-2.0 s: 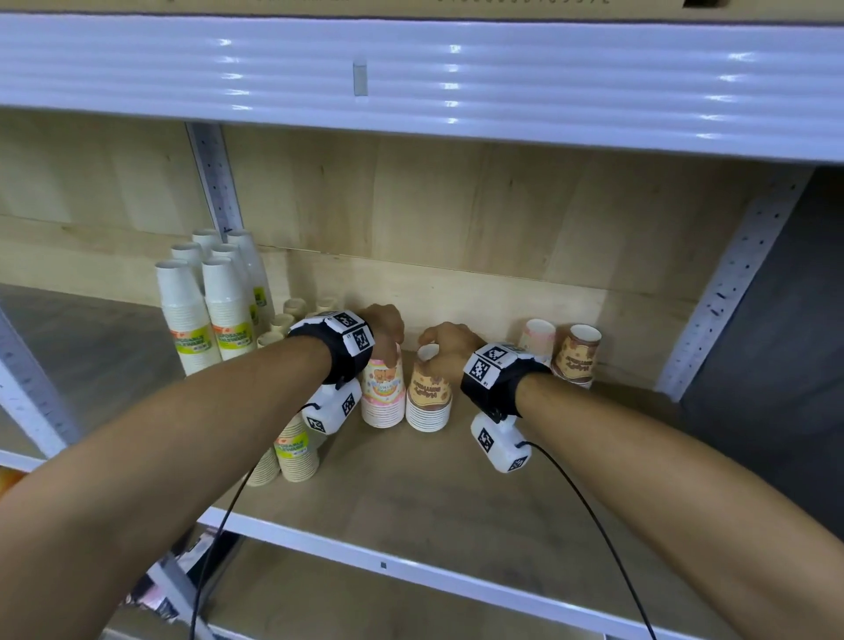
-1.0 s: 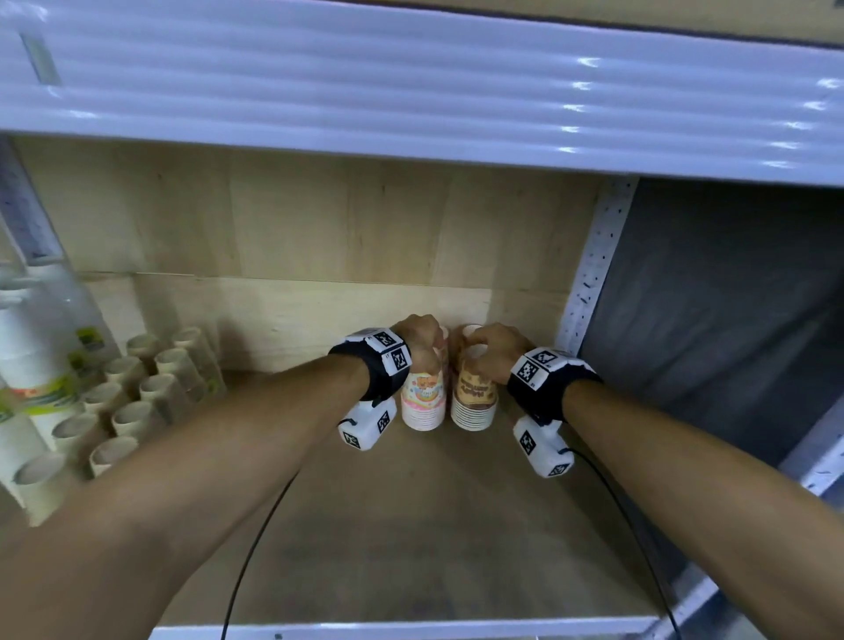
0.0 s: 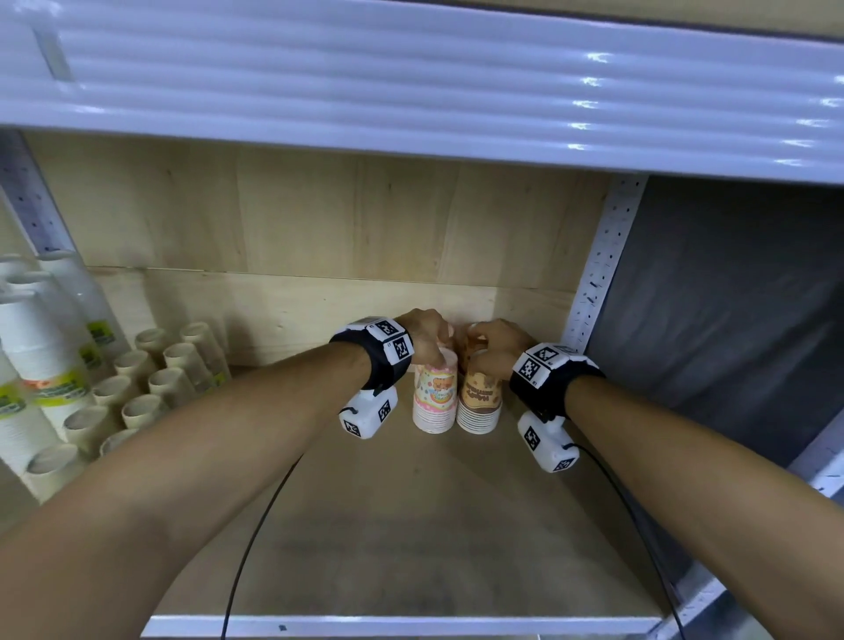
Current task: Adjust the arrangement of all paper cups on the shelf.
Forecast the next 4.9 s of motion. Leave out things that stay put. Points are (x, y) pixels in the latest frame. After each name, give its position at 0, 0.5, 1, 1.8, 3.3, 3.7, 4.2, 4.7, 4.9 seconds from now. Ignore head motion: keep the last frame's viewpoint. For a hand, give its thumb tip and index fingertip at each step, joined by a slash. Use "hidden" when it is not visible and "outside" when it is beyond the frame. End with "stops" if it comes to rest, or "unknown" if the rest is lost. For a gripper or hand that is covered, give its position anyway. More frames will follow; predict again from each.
pink patterned cup stack: (435, 396) (388, 399) stops
brown patterned cup stack: (480, 399) hidden hidden (404, 385) stops
tan paper cup stack: (55, 471) (55, 471) (55, 471) (54, 545) (257, 360) (271, 333) (266, 330) (240, 323) (226, 325)
tan paper cup stack: (119, 443) (119, 443) (119, 443) (134, 516) (340, 366) (335, 344) (336, 351) stops
left hand: (446, 360)/(444, 334) (332, 333)/(335, 308) (123, 390)/(139, 370) (63, 481)/(89, 454) (297, 325)/(307, 310) (310, 320)/(318, 311) (314, 317)/(323, 313) (304, 305)/(311, 305) (306, 302)/(307, 289)
right hand: (472, 361)/(469, 357) (355, 344)/(359, 320) (157, 391)/(158, 373) (99, 471)/(113, 464) (343, 326)/(345, 323) (351, 314)/(345, 316) (346, 313)/(342, 315) (336, 306)/(339, 301) (329, 302)/(330, 290)

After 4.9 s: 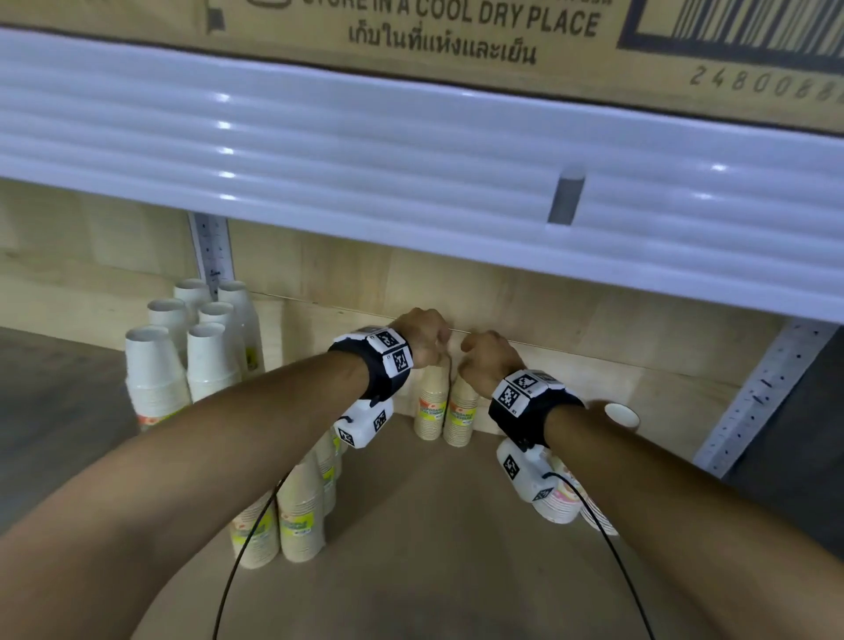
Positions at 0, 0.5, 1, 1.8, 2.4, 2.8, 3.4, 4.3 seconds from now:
tan paper cup stack: (430, 405) (389, 532) stops
tan paper cup stack: (255, 530) (255, 530) (255, 530) (235, 546) (260, 577) (357, 508) (418, 435) (427, 426)
tan paper cup stack: (301, 515) (301, 515) (301, 515) (292, 529) (348, 534) (435, 489) (490, 435) (492, 419)
left hand: (444, 358)/(443, 343) (363, 361)/(366, 345) (244, 433)/(240, 428) (255, 479)/(258, 459) (294, 475)/(299, 459) (375, 430)/(384, 421) (436, 398)/(433, 383) (444, 387)/(446, 374)
right hand: (466, 361)/(464, 346) (370, 378)/(373, 362) (286, 445)/(292, 430) (280, 479)/(285, 458) (348, 468)/(351, 451) (438, 438)/(442, 422) (497, 395)/(500, 386) (499, 375)/(497, 375)

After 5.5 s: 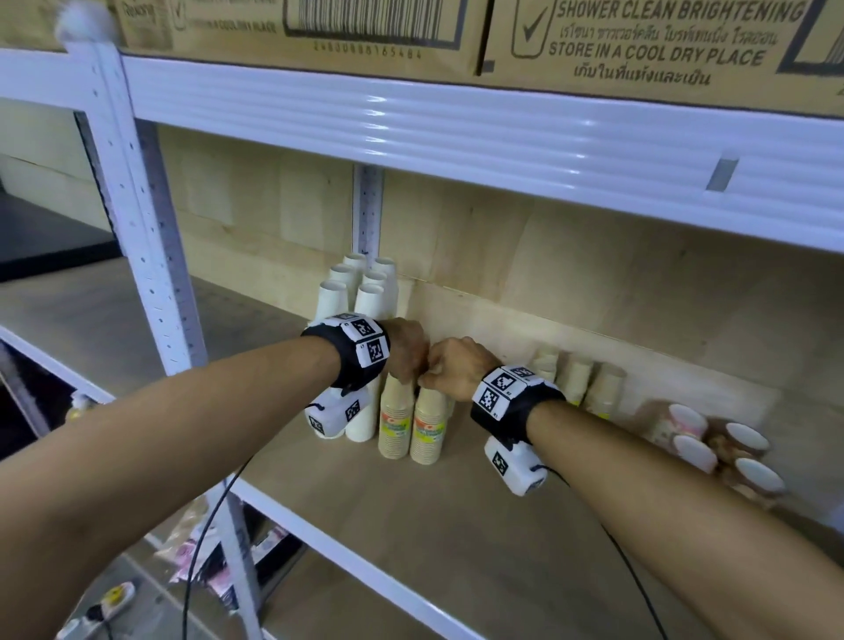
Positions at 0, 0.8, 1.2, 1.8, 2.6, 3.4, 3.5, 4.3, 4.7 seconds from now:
tan paper cup stack: (396, 418) (410, 422) (481, 423) (572, 405) (579, 400) (570, 376) stops
tan paper cup stack: (429, 425) (446, 431) (514, 441) (594, 436) (594, 432) hidden hidden (606, 398) (606, 398)
left hand: (402, 378)/(403, 372) (421, 380)/(428, 371) (491, 378)/(503, 371) (573, 375)/(584, 372) (582, 379)/(588, 380) (484, 338)/(491, 319) (466, 341)/(473, 323) (417, 359)/(415, 356) (419, 354)/(420, 352)
right hand: (421, 382)/(429, 382) (445, 391)/(451, 383) (519, 397)/(523, 391) (603, 398)/(605, 393) (601, 395)/(602, 393) (515, 344)/(519, 332) (495, 346)/(499, 333) (428, 362)/(443, 366) (440, 366)/(443, 364)

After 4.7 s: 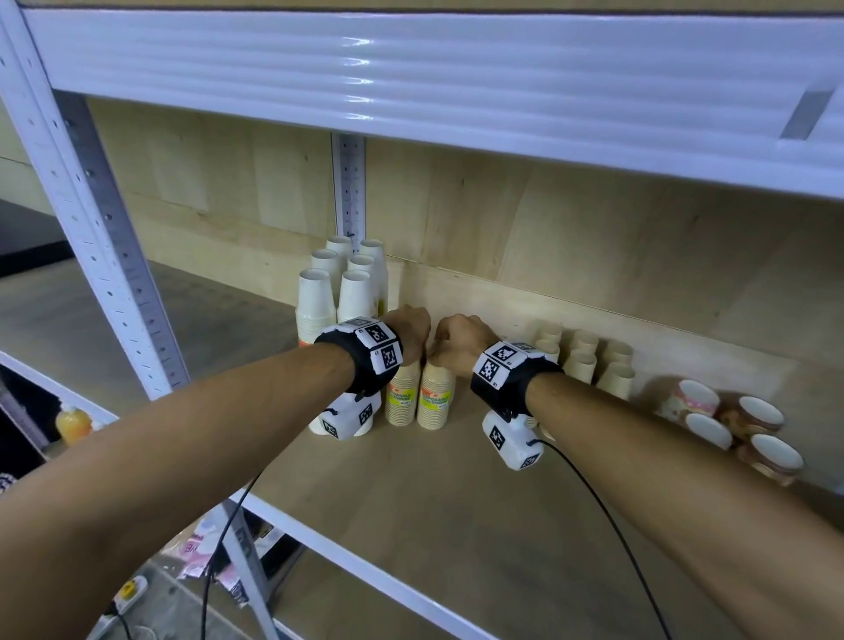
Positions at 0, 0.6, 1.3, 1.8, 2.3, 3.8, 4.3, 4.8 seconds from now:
tan paper cup stack: (402, 393) (461, 397) (528, 414) (527, 415) (525, 423) stops
tan paper cup stack: (434, 396) (500, 417) (587, 438) (583, 435) (579, 406) (579, 406) hidden hidden
tan paper cup stack: (414, 329) (414, 329) (414, 329) (414, 329) hidden (413, 382) (436, 402) (517, 443)
tan paper cup stack: hidden hidden hidden (448, 333) (448, 333) (441, 378) (471, 411) (570, 468)
left hand: (413, 342)/(415, 340) (480, 338)/(485, 327) (551, 362)/(557, 354) (548, 370)/(556, 367) (509, 330)/(510, 310) (422, 335)/(426, 332) (450, 350)/(459, 348) (545, 393)/(557, 387)
right hand: (436, 355)/(440, 351) (499, 362)/(507, 347) (581, 383)/(588, 383) (574, 387)/(579, 388) (548, 336)/(560, 324) (451, 339)/(442, 331) (484, 362)/(473, 354) (580, 399)/(576, 388)

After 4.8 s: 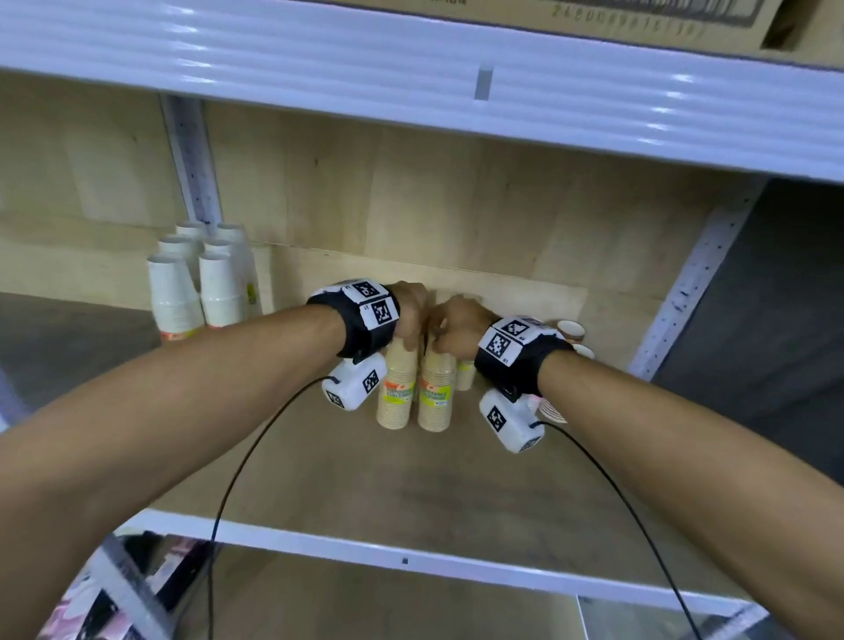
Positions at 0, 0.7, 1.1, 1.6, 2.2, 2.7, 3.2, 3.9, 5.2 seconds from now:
tan paper cup stack: (397, 387) (438, 391) stops
tan paper cup stack: (437, 391) (480, 382) (471, 378) stops
tall white cup stack: (175, 303) (175, 303) (175, 303) (175, 303) (175, 303) (175, 303) (168, 347) (166, 351) (291, 312)
tall white cup stack: (220, 296) (220, 296) (220, 296) (220, 296) (220, 296) (220, 296) (219, 343) (219, 347) (327, 315)
left hand: (413, 339)/(421, 332) (450, 353)/(457, 342) (455, 357)/(461, 344) (455, 355)/(460, 342) (387, 281)/(389, 259) (219, 235)/(217, 216) (176, 255)/(171, 235) (185, 273)/(185, 262) (307, 246)/(313, 232)
right hand: (440, 337)/(437, 330) (491, 338)/(487, 329) (479, 335)/(476, 330) (476, 335)/(473, 330) (425, 282)/(428, 266) (286, 253)/(287, 238) (209, 261)/(215, 232) (201, 267)/(206, 242) (325, 252)/(334, 239)

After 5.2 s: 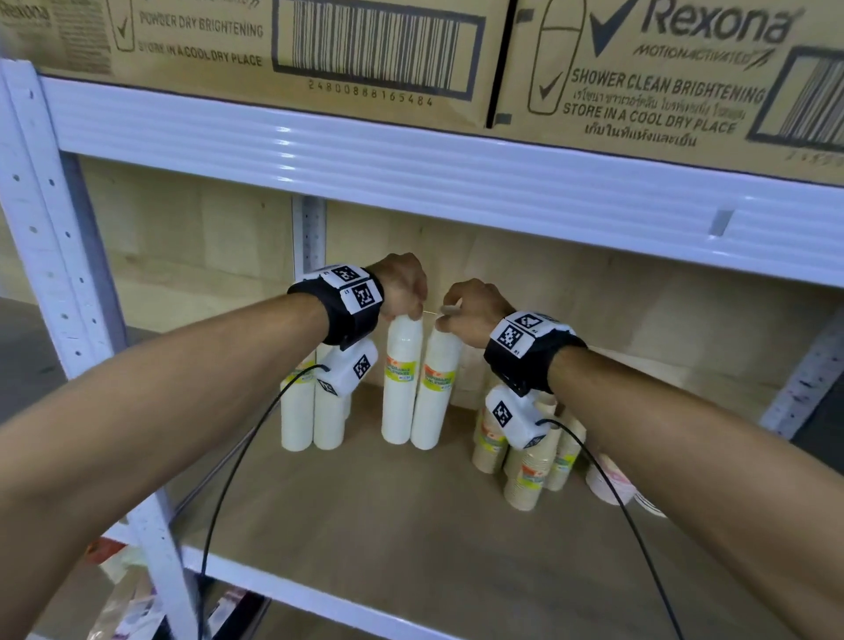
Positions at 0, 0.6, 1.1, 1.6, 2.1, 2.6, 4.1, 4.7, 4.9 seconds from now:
tall white cup stack: (401, 377) (412, 349) (416, 343) (414, 344) (417, 295) (417, 295) (417, 295) hidden hidden
tall white cup stack: (437, 384) (444, 354) (442, 348) (440, 350) (436, 370) (436, 370) (436, 370) hidden hidden
tall white cup stack: (298, 402) (298, 402) (298, 402) (298, 402) (298, 402) (292, 373) (385, 361) (408, 356) (408, 359)
tall white cup stack: (330, 412) (330, 412) (330, 412) (330, 412) (330, 412) (331, 379) (420, 374) (438, 369) (438, 371)
left hand: (420, 314)/(423, 299) (424, 300)/(430, 285) (429, 297)/(435, 288) (432, 289)/(438, 277) (386, 251)/(381, 234) (324, 280)/(311, 280) (401, 301)/(407, 283) (424, 304)/(432, 290) (425, 306)/(432, 294)
right hand: (439, 322)/(445, 308) (453, 304)/(459, 293) (452, 297)/(456, 289) (443, 294)/(455, 279) (393, 273)/(401, 249) (319, 300)/(333, 291) (420, 310)/(431, 298) (439, 312)/(449, 302) (438, 312)/(448, 307)

